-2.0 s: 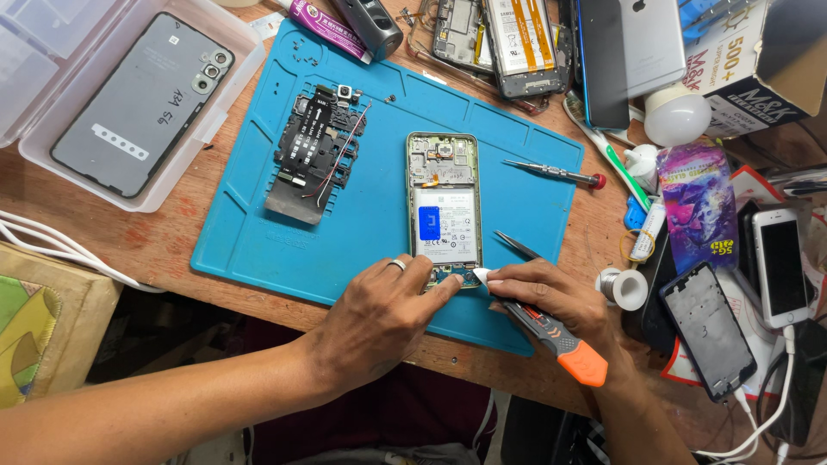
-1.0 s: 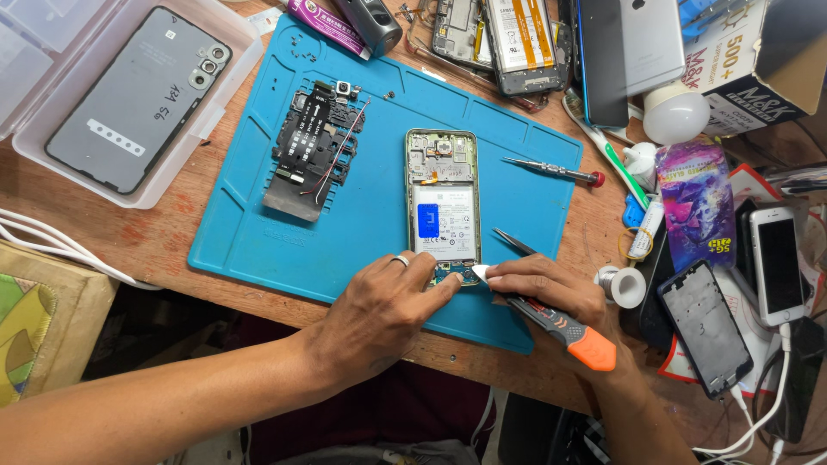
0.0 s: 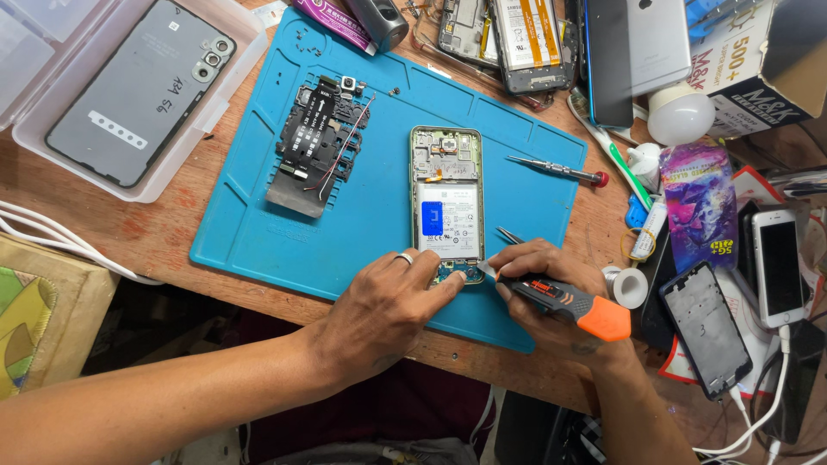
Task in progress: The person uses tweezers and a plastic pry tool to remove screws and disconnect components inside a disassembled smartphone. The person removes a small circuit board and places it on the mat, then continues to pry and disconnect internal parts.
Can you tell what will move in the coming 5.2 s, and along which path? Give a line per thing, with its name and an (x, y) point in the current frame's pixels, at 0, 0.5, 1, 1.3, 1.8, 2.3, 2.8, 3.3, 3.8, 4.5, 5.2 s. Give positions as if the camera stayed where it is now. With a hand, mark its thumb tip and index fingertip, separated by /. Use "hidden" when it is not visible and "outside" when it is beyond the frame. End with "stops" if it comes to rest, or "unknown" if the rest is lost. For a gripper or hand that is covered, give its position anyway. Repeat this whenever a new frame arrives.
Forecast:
black and orange pry tool: (558, 298) (560, 300) (560, 305) (559, 313) (551, 322) (552, 318) (552, 319) (555, 316) (551, 319) (548, 323) (545, 328)

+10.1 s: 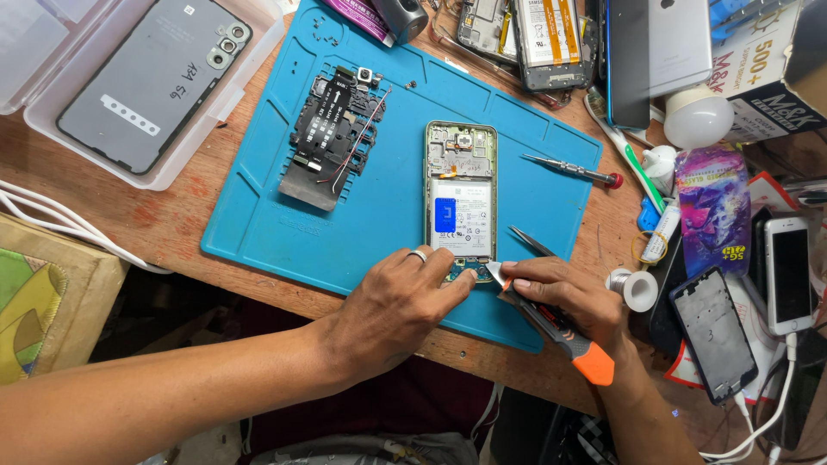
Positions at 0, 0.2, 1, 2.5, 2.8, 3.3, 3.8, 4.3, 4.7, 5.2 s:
black and orange pry tool: (556, 328) (550, 330) (558, 322) (565, 309) stops
left hand: (441, 291)/(467, 271) (441, 291)/(467, 271) (440, 290)/(465, 273) (442, 290)/(465, 272) (444, 290)/(465, 272) (441, 290)/(464, 272) (441, 288)/(466, 268) (477, 264)/(481, 241) (482, 261)/(482, 244) (485, 255)/(482, 244)
right hand: (519, 308)/(516, 283) (518, 309)/(512, 281) (504, 294)/(520, 278) (508, 288)/(525, 274) stops

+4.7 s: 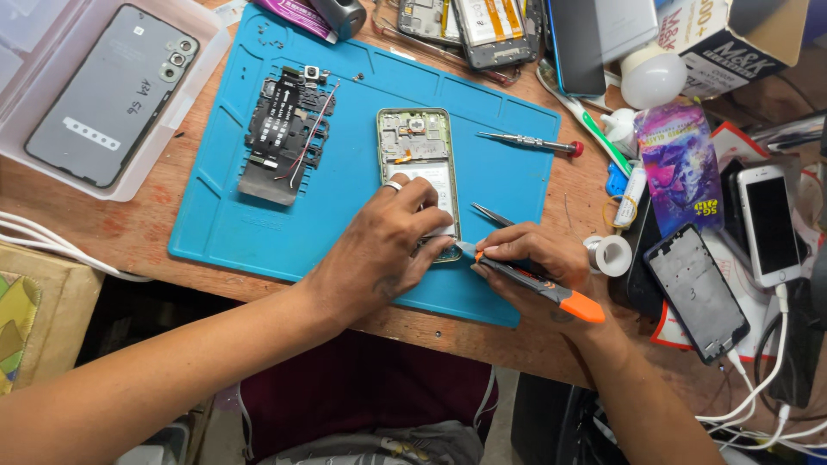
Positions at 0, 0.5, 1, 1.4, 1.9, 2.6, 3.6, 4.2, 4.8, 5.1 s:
black and orange pry tool: (535, 284) (534, 283) (531, 288) (531, 285) (533, 274) (585, 246) (645, 206) (544, 232) (529, 230) (529, 223)
left hand: (447, 246)/(445, 229) (449, 239)/(445, 229) (448, 238)/(447, 226) (447, 240)/(443, 230) (439, 233)/(442, 224) (421, 273)/(412, 253) (419, 276)/(415, 246) (419, 277)/(411, 252) stops
right hand: (481, 270)/(491, 254) (480, 270)/(489, 251) (480, 272)/(487, 255) (478, 269)/(486, 250) (476, 264)/(486, 245) (519, 242)/(548, 212) (589, 199)/(597, 193) (495, 244)/(524, 210) (481, 257)/(515, 211) (484, 250)/(511, 210)

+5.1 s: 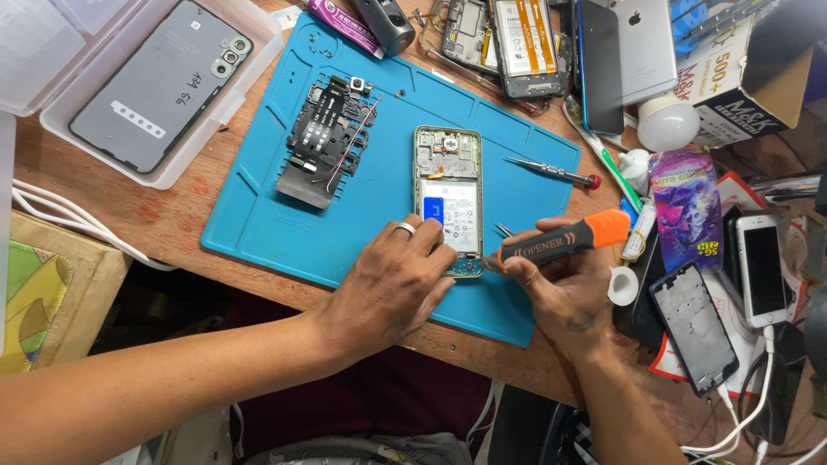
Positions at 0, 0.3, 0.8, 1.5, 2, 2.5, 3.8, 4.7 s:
black and orange pry tool: (556, 243) (552, 234) (554, 231) (556, 228) (557, 228) (555, 230) (567, 238) (542, 254)
dark metal tweezers: (507, 232) (507, 232) (507, 232) (507, 232) (507, 232) (507, 232) (507, 232) (519, 262)
left hand: (450, 284)/(444, 261) (448, 284)/(443, 261) (450, 285)/(444, 261) (454, 286)/(454, 256) (456, 286)/(454, 259) (455, 285)/(454, 260) (459, 256)/(450, 259) (459, 253)/(448, 257)
right hand: (512, 265)/(538, 230) (520, 251)/(539, 220) (521, 248)/(538, 217) (519, 250)/(536, 216) (519, 247)/(537, 216) (519, 247)/(536, 219) (516, 246)/(534, 215) (529, 254)/(580, 191)

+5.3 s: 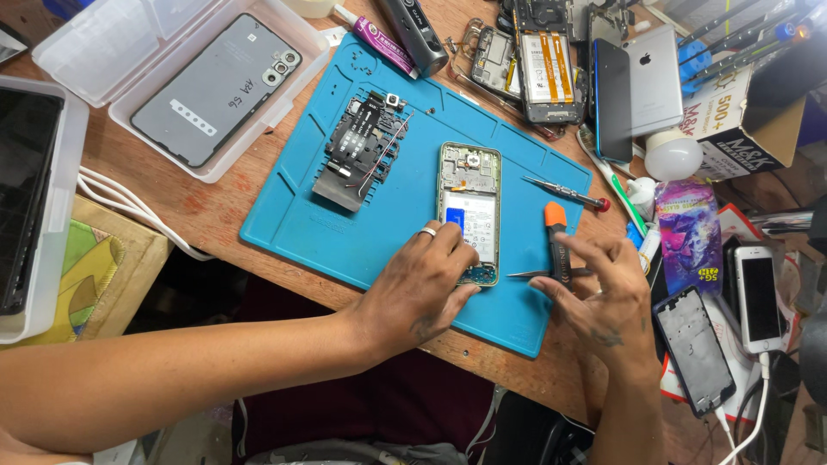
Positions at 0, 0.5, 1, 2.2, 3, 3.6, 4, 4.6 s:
right hand: (532, 283)/(559, 234) (548, 272)/(562, 255) (497, 264)/(502, 254) (505, 271)/(507, 252) (501, 266)/(507, 248) (500, 266)/(506, 248) (498, 268)/(498, 253) (475, 272)/(483, 261)

